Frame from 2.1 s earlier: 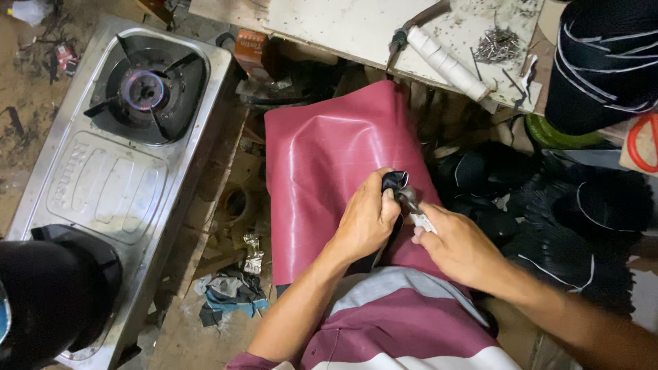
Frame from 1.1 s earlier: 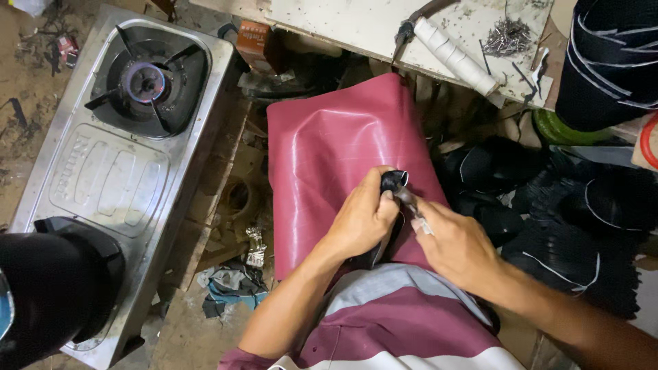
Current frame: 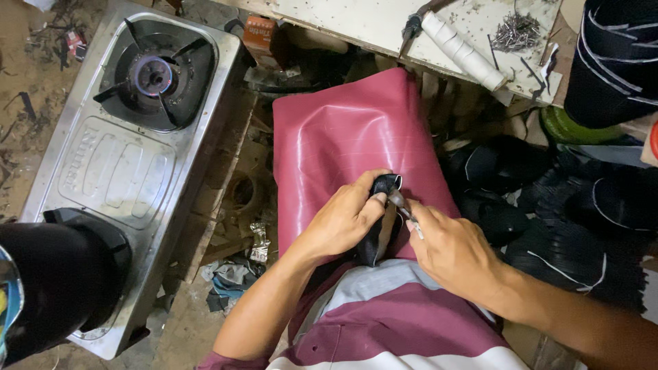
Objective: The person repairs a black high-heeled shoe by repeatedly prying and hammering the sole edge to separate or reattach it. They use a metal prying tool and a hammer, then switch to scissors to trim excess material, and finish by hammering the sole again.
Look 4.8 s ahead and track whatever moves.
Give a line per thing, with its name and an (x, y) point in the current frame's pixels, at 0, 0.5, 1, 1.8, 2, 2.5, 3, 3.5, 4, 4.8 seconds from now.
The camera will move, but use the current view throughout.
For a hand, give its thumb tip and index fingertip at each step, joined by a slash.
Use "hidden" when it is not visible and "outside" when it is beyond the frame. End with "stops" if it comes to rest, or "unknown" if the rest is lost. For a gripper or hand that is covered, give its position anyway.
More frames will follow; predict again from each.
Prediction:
black shoe on a wooden last: (380, 220) (363, 220) (370, 207) (371, 201) (367, 202) (368, 199) (367, 196) (368, 197) (367, 196) (364, 192)
metal pincers with white-wrapped handles: (407, 215) (398, 238) (416, 246) stops
hammer with white-wrapped handle: (450, 43) (450, 43) (444, 36) (466, 152) (399, 166) (438, 162) (414, 202) (433, 174) (452, 161) (427, 127)
left hand: (379, 197)/(388, 174) (341, 195)/(356, 177) (364, 157)/(375, 151) (339, 138)/(380, 146) (336, 132)/(377, 139) (335, 129)/(379, 137) (325, 127)/(380, 133) (329, 126)/(378, 132) (330, 125)/(381, 130) (344, 129)/(372, 123)
right hand: (413, 230)/(409, 207) (405, 256)/(400, 219) (449, 59)/(462, 28) (425, 184)/(423, 178) (404, 184)/(412, 174) (410, 182)/(415, 166) (411, 209)/(411, 185) (418, 200)/(420, 190) (404, 192)/(405, 170) (423, 157)/(433, 154)

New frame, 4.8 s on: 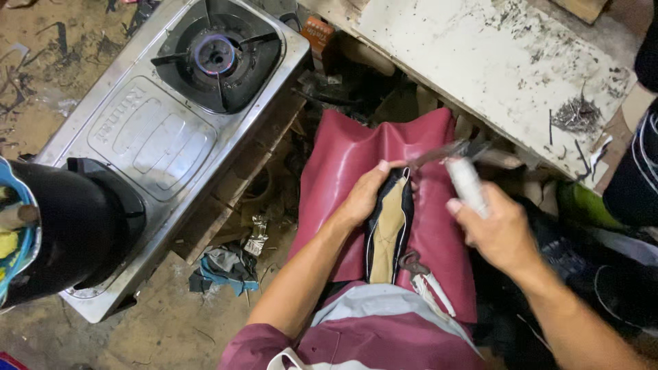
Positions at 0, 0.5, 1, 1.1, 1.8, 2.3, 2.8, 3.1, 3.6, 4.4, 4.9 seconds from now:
black shoe on a wooden last: (389, 224) (381, 235) (389, 246) (389, 248) (385, 234) (190, 82) (124, 79) (212, 94) (392, 242) (415, 257) (404, 254)
metal pincers with white-wrapped handles: (426, 282) (426, 282) (426, 282) (426, 282) (417, 280) (413, 282) (415, 283) (434, 291) (452, 259) (466, 259) (445, 258)
hammer with white-wrapped handle: (466, 179) (530, 117) (540, 130) stops
left hand: (388, 159)/(413, 160) (388, 188)/(385, 177) (398, 204)/(400, 190) (401, 206)/(402, 192) (394, 234)/(382, 190) (237, 85)/(225, 30) (186, 52)/(182, 39) (231, 102)/(221, 46) (401, 249)/(397, 193) (419, 271)/(425, 221) (410, 269)/(412, 219)
right hand: (453, 205)/(463, 204) (527, 140)/(548, 113) (398, 218)/(408, 206) (404, 216)/(412, 208) (411, 287)/(420, 259) (408, 295)/(408, 262) (413, 295)/(411, 267) (446, 295)/(431, 276) (440, 283)/(434, 270) (482, 280)/(458, 260) (447, 276)/(444, 238)

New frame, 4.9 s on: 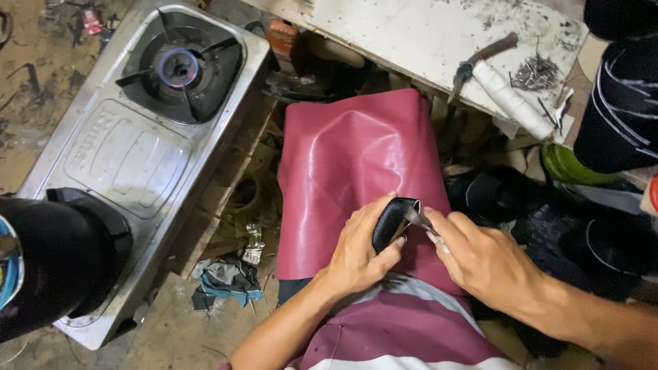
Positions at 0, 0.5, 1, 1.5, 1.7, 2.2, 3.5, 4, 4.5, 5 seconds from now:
black shoe on a wooden last: (389, 231) (362, 177) (354, 184) (376, 190) (365, 189) (354, 169) (360, 181) (361, 186) (359, 191) (360, 197)
metal pincers with white-wrapped handles: (428, 228) (387, 180) (373, 202) (412, 207) (396, 192) (376, 176) (378, 210) (376, 223) (377, 234) (380, 247)
left hand: (397, 245)/(391, 196) (343, 175)/(346, 139) (339, 170)/(349, 152) (378, 201)/(369, 162) (368, 196)/(367, 153) (338, 157)/(348, 131) (343, 187)/(345, 157) (346, 201)/(350, 168) (346, 210)/(348, 176) (352, 230)/(353, 195)
right hand: (433, 245)/(424, 209) (424, 182)/(393, 147) (390, 211)/(372, 169) (436, 223)/(402, 188) (430, 202)/(390, 163) (397, 179)/(379, 148) (388, 220)/(372, 177) (385, 234)/(371, 192) (382, 247)/(371, 207) (382, 263)/(373, 239)

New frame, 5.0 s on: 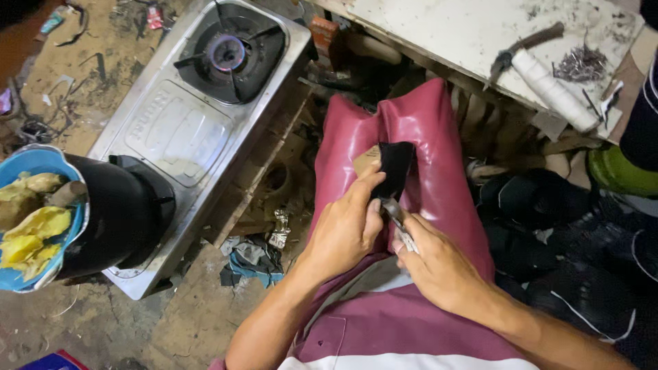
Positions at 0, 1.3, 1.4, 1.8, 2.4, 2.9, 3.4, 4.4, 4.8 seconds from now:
black shoe on a wooden last: (387, 177) (388, 182) (389, 182) (377, 181) (383, 191) (393, 187) (392, 192) (395, 184) (395, 184)
metal pincers with white-wrapped handles: (402, 228) (403, 256) (408, 256) (401, 247) (434, 253) stops
hammer with white-wrapped handle: (543, 82) (543, 82) (543, 82) (543, 82) (529, 73) (591, 162) (443, 189) (471, 167) (442, 143)
left hand: (376, 207)/(380, 175) (374, 221)/(372, 199) (376, 223)/(375, 200) (359, 199)/(355, 184) (377, 142)/(372, 136) (423, 123)/(419, 131) (420, 128)/(418, 136) (393, 97)/(419, 131) (395, 95)/(422, 131)
right hand: (403, 247)/(396, 222) (402, 259)/(389, 260) (405, 261)/(397, 264) (401, 257)/(396, 244) (533, 97)/(548, 81) (540, 176)/(550, 151) (438, 219)/(443, 200) (448, 188)/(446, 189) (445, 170)/(445, 145)

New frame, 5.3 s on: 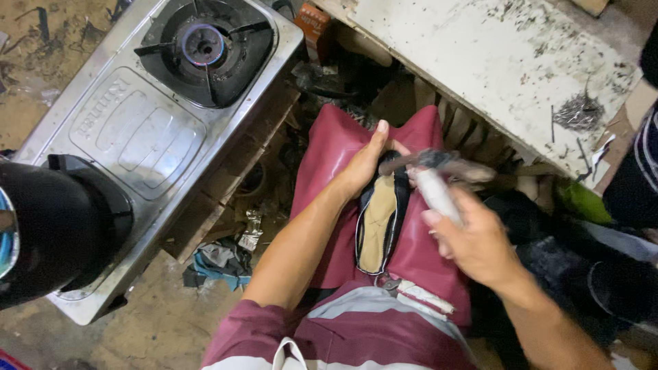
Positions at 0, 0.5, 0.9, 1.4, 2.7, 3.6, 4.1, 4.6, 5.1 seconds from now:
black shoe on a wooden last: (381, 214) (383, 215) (382, 218) (370, 230) (376, 237) (392, 259) (397, 262) (403, 265) (406, 268)
hammer with white-wrapped handle: (436, 188) (518, 178) (480, 156) (523, 104) (535, 127) stops
left hand: (384, 115)/(414, 156) (381, 118)/(416, 159) (372, 125)/(416, 145) (358, 178)/(382, 172) (335, 148)/(381, 146) (378, 284)/(392, 201) (390, 267)/(403, 202) (398, 244)/(412, 206) (399, 235)/(417, 205)
right hand: (430, 218)/(432, 200) (484, 208)/(476, 172) (469, 175)/(494, 160) (519, 124)/(540, 100) (376, 317)/(404, 277) (400, 269)/(405, 204) (421, 251)/(423, 220) (433, 245)/(437, 230) (439, 236)/(443, 231)

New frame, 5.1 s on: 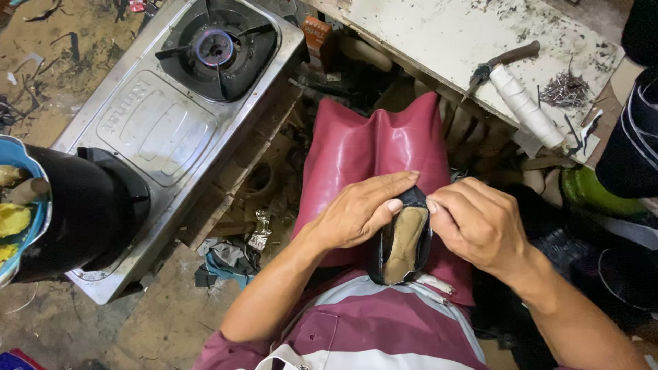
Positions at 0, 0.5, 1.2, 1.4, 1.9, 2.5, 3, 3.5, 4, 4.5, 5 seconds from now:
black shoe on a wooden last: (402, 236) (406, 241) (407, 237) (408, 235) (405, 237) (397, 229) (375, 213) (373, 217) (384, 226) (384, 225) (396, 231)
metal pincers with white-wrapped handles: (431, 285) (431, 285) (431, 285) (431, 285) (431, 285) (431, 285) (410, 276) (460, 228) (436, 184) (438, 223) (452, 237)
left hand: (395, 206)/(411, 178) (407, 208)/(421, 186) (410, 226)/(419, 183) (415, 243)/(414, 172) (415, 240)/(413, 181) (397, 213)/(402, 166) (372, 172)/(370, 136) (380, 185)/(371, 151) (392, 203)/(384, 166) (388, 206)/(382, 161) (408, 209)/(404, 171)
right hand: (431, 204)/(435, 198) (439, 212)/(434, 199) (445, 221)/(442, 193) (431, 238)/(429, 192) (420, 232)/(426, 198) (410, 209)/(418, 180) (412, 289)/(418, 259) (444, 253)/(452, 250) (414, 199)/(426, 181) (442, 239)/(441, 246) (445, 249)/(425, 232)

